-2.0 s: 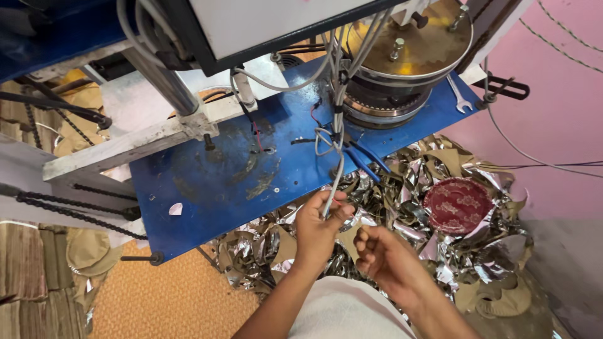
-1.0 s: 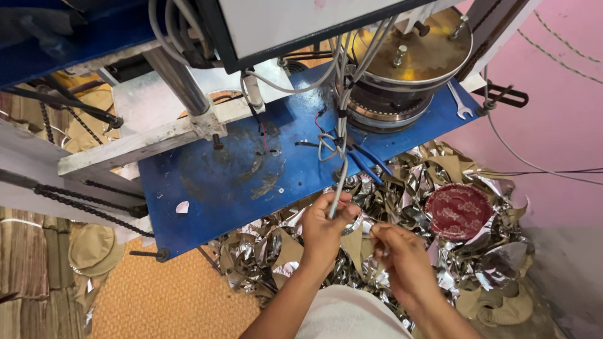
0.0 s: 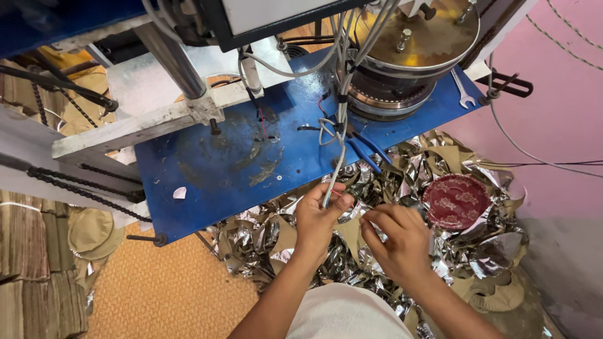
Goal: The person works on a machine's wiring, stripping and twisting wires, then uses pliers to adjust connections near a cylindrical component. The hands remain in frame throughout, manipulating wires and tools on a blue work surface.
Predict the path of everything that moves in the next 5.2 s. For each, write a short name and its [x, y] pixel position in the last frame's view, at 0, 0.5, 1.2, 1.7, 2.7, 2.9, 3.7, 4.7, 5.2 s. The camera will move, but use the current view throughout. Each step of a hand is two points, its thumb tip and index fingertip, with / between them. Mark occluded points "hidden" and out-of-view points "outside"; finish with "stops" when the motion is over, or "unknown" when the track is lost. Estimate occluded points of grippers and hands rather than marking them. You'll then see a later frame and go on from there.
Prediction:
grey cable with stripped end: [337, 170] [328, 166] [339, 169] [351, 159] stops
small metal washer: [279, 177] [279, 177] [279, 177] [279, 177] [279, 177] [281, 175] hidden hidden [395, 190]
thin bare wire strand: [359, 212] [356, 215] [351, 219] [335, 216] [299, 217] [298, 220] hidden hidden [367, 176]
left hand: [350, 198]/[344, 188] [338, 192]/[333, 182] [340, 209]/[340, 201] [313, 210]/[314, 207] [306, 226]/[304, 215] [300, 222]/[305, 215] [328, 194]/[327, 184] [356, 171]/[354, 155] [357, 168]/[361, 167]
right hand: [365, 223]/[368, 218] [366, 226]/[360, 233] [358, 221]/[356, 226] [361, 224]/[353, 228] [317, 211]/[319, 204] [290, 195]/[284, 173] [323, 205]/[324, 195] [395, 228]/[389, 223] [394, 203]/[394, 191]

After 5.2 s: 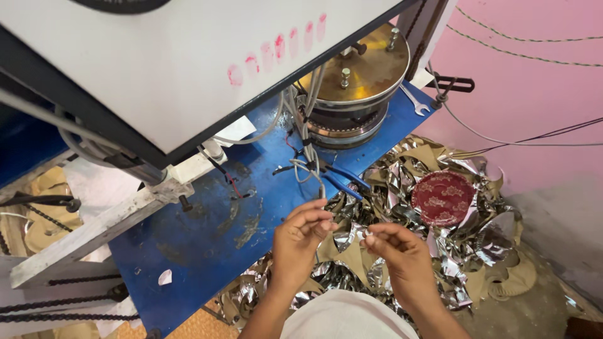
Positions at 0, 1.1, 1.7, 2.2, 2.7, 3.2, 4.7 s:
small metal washer: [368, 233] [348, 226] [343, 234] [342, 236] [339, 237] [339, 241] hidden
thin bare wire strand: [339, 225] [343, 232] [346, 237] [348, 238] [346, 237] [348, 237] hidden
left hand: [327, 220]/[331, 216] [335, 239]/[334, 232] [338, 242]/[338, 232] [340, 246]/[340, 235] [337, 242]/[338, 232] [337, 244]/[341, 229] [337, 254]/[352, 232]
right hand: [374, 240]/[371, 227] [361, 232]/[359, 217] [363, 234]/[359, 220] [362, 240]/[358, 226] [365, 233]/[358, 227] [366, 236]/[359, 230] [361, 235]/[356, 234]

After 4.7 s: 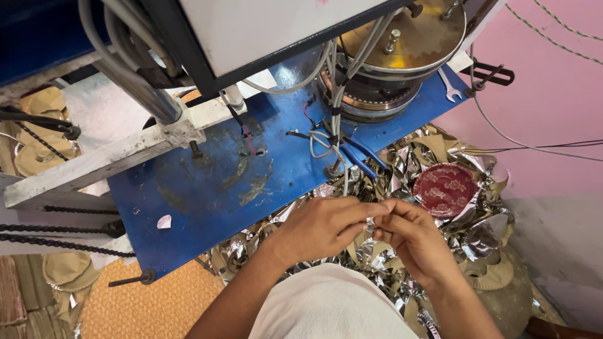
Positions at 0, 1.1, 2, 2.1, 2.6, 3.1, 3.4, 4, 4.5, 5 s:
small metal washer: hidden [370, 218] [366, 209] [367, 212] [361, 222] stops
thin bare wire strand: hidden [369, 216] [363, 211] [362, 213] [358, 223] [358, 222] [358, 222] [359, 221] [357, 222] [356, 224]
left hand: [360, 229]/[382, 210] [362, 223]/[370, 207] [358, 218]/[357, 210] [360, 219]/[362, 212] [353, 228]/[357, 221] [353, 229]/[356, 220] [351, 228]/[350, 224] [353, 226]/[359, 218] stops
right hand: [383, 214]/[377, 213] [384, 215]/[375, 210] [377, 212]/[372, 203] [379, 206]/[368, 210] [367, 226]/[362, 224] [367, 222]/[359, 229] [369, 236]/[365, 223] [371, 224]/[361, 227] [363, 224]/[361, 233] [374, 214]/[359, 226]

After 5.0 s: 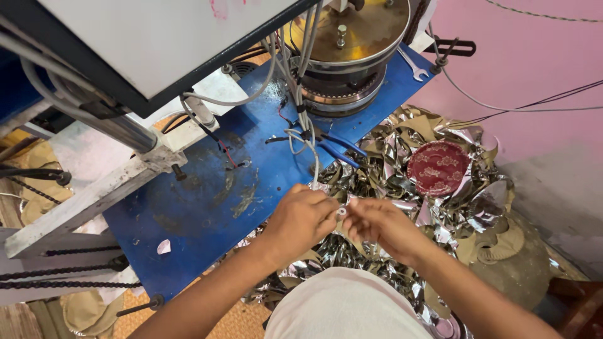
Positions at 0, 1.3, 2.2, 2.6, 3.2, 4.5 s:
grey cable with stripped end: [317, 167] [317, 167] [319, 181] [319, 183] [320, 176] [322, 175]
small metal washer: [341, 212] [337, 210] [352, 218] [355, 217] [355, 212] [348, 210]
left hand: [336, 219]/[337, 210] [329, 219]/[331, 213] [330, 214]/[332, 203] [333, 214]/[333, 202] [332, 209]/[334, 198] [334, 208]/[334, 197]
right hand: [356, 200]/[344, 214] [347, 221]/[343, 210] [357, 218]/[351, 215] [352, 222]/[353, 211] [354, 215]/[347, 212] [349, 216]/[351, 207]

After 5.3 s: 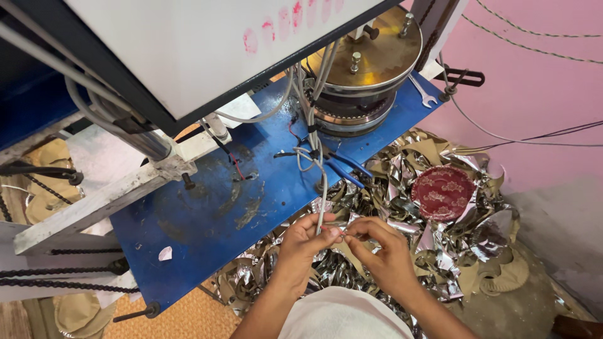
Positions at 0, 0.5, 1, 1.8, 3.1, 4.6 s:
small metal washer: [344, 233] [349, 233] hidden hidden [358, 236] [359, 232]
right hand: [350, 241]/[351, 232] [348, 244]/[350, 224] [365, 266]/[361, 254] [353, 237]/[358, 229] [367, 239]/[361, 237] [367, 232]/[360, 237]

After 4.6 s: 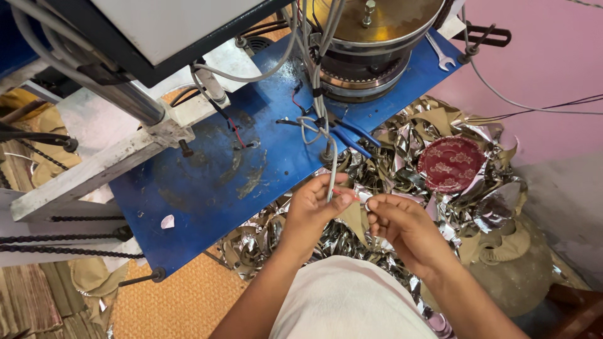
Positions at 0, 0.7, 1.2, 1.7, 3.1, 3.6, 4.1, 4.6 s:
small metal washer: [367, 202] [367, 202] [365, 198] hidden [353, 208] [359, 203] [365, 199] [365, 200]
grey cable with red and black leads: [303, 132] [303, 132] [303, 132] [303, 132] [303, 132] [306, 144] [291, 156] [282, 143]
left hand: [351, 195]/[348, 176] [361, 212]/[361, 202] [354, 214]/[358, 202] [349, 216]/[350, 213] [300, 156]/[295, 135] [292, 155]/[293, 151] [291, 168]/[287, 156] [345, 197]/[332, 184]
right hand: [377, 203]/[369, 207] [371, 207]/[368, 208] [372, 199]/[362, 210] [362, 220]/[364, 211] [358, 208]/[353, 209] [360, 203]/[357, 205] [370, 196]/[366, 196] [373, 203]/[366, 201]

